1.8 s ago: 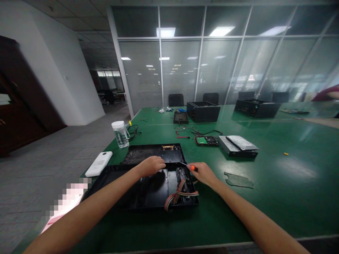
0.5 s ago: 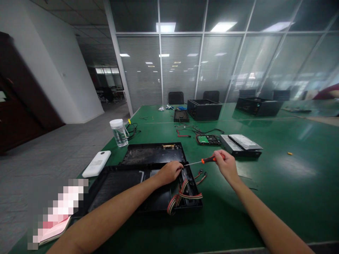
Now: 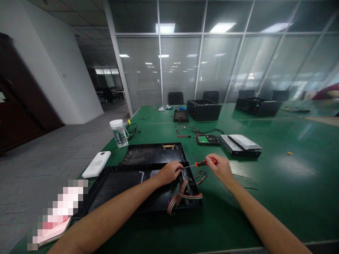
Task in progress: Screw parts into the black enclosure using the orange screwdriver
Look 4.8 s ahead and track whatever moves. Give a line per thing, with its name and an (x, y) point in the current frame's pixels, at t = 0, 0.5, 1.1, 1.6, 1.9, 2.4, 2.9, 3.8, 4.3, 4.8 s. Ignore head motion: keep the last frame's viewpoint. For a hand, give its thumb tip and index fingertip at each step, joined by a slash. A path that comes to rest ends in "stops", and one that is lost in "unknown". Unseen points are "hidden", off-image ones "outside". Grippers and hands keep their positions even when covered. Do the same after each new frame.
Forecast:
orange-handled screwdriver: (198, 164) (192, 163) (186, 158) (185, 159) (185, 159) (185, 159) (205, 158) (202, 228) (207, 209) (208, 179)
black enclosure panel with ribbon cable: (143, 190) (143, 190) (143, 190) (143, 190) (143, 190) (143, 190) (143, 190) (142, 190) (150, 192) (146, 154)
black enclosure panel with small gold circuit board: (154, 155) (154, 155) (154, 155) (154, 155) (154, 155) (154, 155) (154, 155) (153, 155) (151, 153) (145, 189)
left hand: (180, 171)/(184, 170) (180, 171)/(184, 170) (180, 171)/(182, 171) (180, 171)/(182, 171) (180, 171)/(182, 171) (180, 171)/(182, 171) (180, 172)/(183, 171) (162, 161)/(159, 159) (157, 166)/(160, 162) (150, 222)/(153, 221)
right hand: (207, 159)/(207, 161) (197, 157)/(202, 160) (182, 147)/(191, 149) (184, 152)/(188, 150) (183, 150)/(191, 152) (182, 151)/(187, 152) (216, 151)/(211, 154) (206, 227)/(199, 214) (213, 210)/(208, 206) (189, 167)/(179, 161)

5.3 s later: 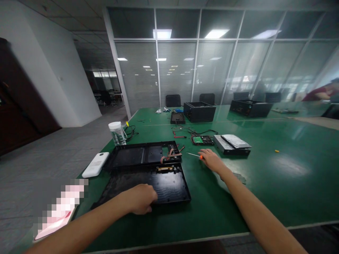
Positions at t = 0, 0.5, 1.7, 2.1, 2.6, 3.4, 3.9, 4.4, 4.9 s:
orange-handled screwdriver: (201, 157) (197, 156) (196, 146) (193, 159) (190, 161) (180, 157) (181, 156) (178, 157) (177, 156)
left hand: (151, 212)/(151, 205) (176, 171)/(177, 172) (178, 169)/(179, 171) (178, 169)/(179, 166) stops
right hand: (202, 158)/(197, 154) (196, 158)/(193, 155) (203, 152)/(201, 149) (201, 150)/(200, 155) (197, 153)/(197, 157) (181, 149)/(181, 148) (179, 144)/(185, 148) (175, 147)/(181, 149) (175, 146)/(180, 149)

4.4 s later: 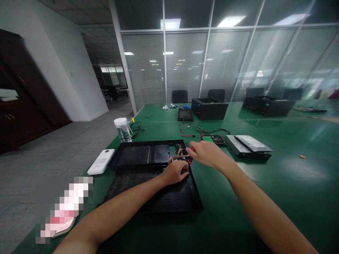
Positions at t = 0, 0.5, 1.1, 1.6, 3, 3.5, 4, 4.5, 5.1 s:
orange-handled screwdriver: (190, 161) (189, 160) (191, 160) (225, 146) (206, 209) (209, 166) (211, 160) (208, 162) (209, 163)
black enclosure panel with ribbon cable: (149, 155) (149, 155) (149, 155) (149, 155) (148, 159) (148, 204) (143, 193) stops
black enclosure panel with small gold circuit board: (153, 189) (153, 189) (153, 189) (153, 189) (153, 182) (158, 155) stops
left hand: (187, 174)/(188, 171) (187, 174)/(188, 171) (188, 174)/(188, 170) (189, 177)/(189, 178) (166, 179)/(168, 175) (160, 242)/(163, 239) (168, 185)/(170, 177) (170, 175)/(170, 177) (187, 172)/(190, 170)
right hand: (187, 149)/(194, 151) (187, 148)/(192, 151) (190, 151)/(197, 153) (235, 149)/(232, 152) (204, 196)/(202, 196) (210, 163)/(207, 159) (207, 161)/(207, 165) (203, 162)/(206, 170) (203, 162)/(206, 169)

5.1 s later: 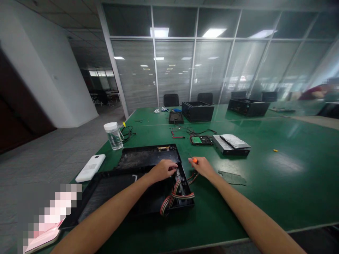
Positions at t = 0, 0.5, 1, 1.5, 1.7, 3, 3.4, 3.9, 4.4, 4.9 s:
orange-handled screwdriver: (195, 161) (193, 160) (193, 161) (194, 147) (190, 161) (186, 164) (175, 160) stops
right hand: (190, 160)/(193, 167) (189, 161)/(192, 167) (189, 161)/(192, 166) (203, 147)/(201, 147) (199, 152)/(200, 157) (192, 156)/(194, 162) (174, 155)/(176, 155) (169, 150)/(177, 150) (173, 150)/(179, 150) (173, 153)/(178, 153)

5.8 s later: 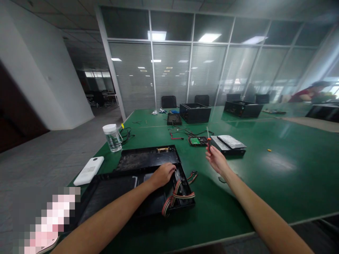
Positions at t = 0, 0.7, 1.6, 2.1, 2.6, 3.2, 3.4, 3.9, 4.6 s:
orange-handled screwdriver: (209, 141) (201, 164) (207, 230) (195, 200) (188, 180) (183, 163) (181, 159) (187, 158) (188, 160)
black enclosure panel with ribbon cable: (132, 195) (132, 195) (152, 202) (148, 191) (142, 159) stops
black enclosure panel with small gold circuit board: (147, 159) (147, 159) (151, 161) (148, 149) (150, 192) (139, 194) (137, 191) stops
left hand: (174, 171)/(177, 172) (153, 181)/(156, 175) (156, 172)/(153, 170) (154, 165)/(153, 164) (152, 220)/(152, 222) (138, 221)/(141, 216) (155, 198)/(152, 193) (175, 209)/(176, 204) (172, 183)/(175, 185)
right hand: (212, 149)/(207, 148) (196, 163)/(201, 166) (217, 227)/(207, 222) (198, 205)/(198, 203) (181, 174)/(177, 172) (184, 167)/(179, 159) (181, 165)/(177, 158) (186, 163)/(184, 160) (187, 165)/(186, 164)

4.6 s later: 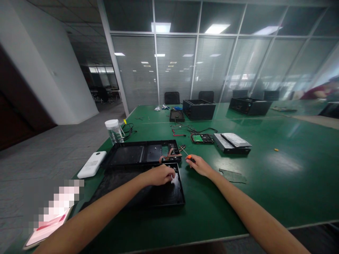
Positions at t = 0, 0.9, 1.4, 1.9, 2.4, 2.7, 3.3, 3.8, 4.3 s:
orange-handled screwdriver: (189, 157) (192, 154) (190, 153) (189, 162) (187, 161) (185, 162) (177, 159) (184, 158) (201, 138)
left hand: (171, 180)/(174, 182) (176, 170)/(173, 173) (176, 174)/(173, 176) (174, 171)/(176, 174) (174, 172)/(176, 164) (174, 172)/(176, 163) (175, 172)/(177, 162) (174, 171)/(177, 164) (175, 179)/(176, 175)
right hand: (188, 161)/(186, 161) (190, 159)/(189, 159) (193, 160)/(194, 156) (197, 151)/(196, 153) (194, 155)/(194, 156) (190, 156)/(192, 158) (177, 152)/(177, 150) (187, 150)/(192, 155) (197, 148)/(199, 147)

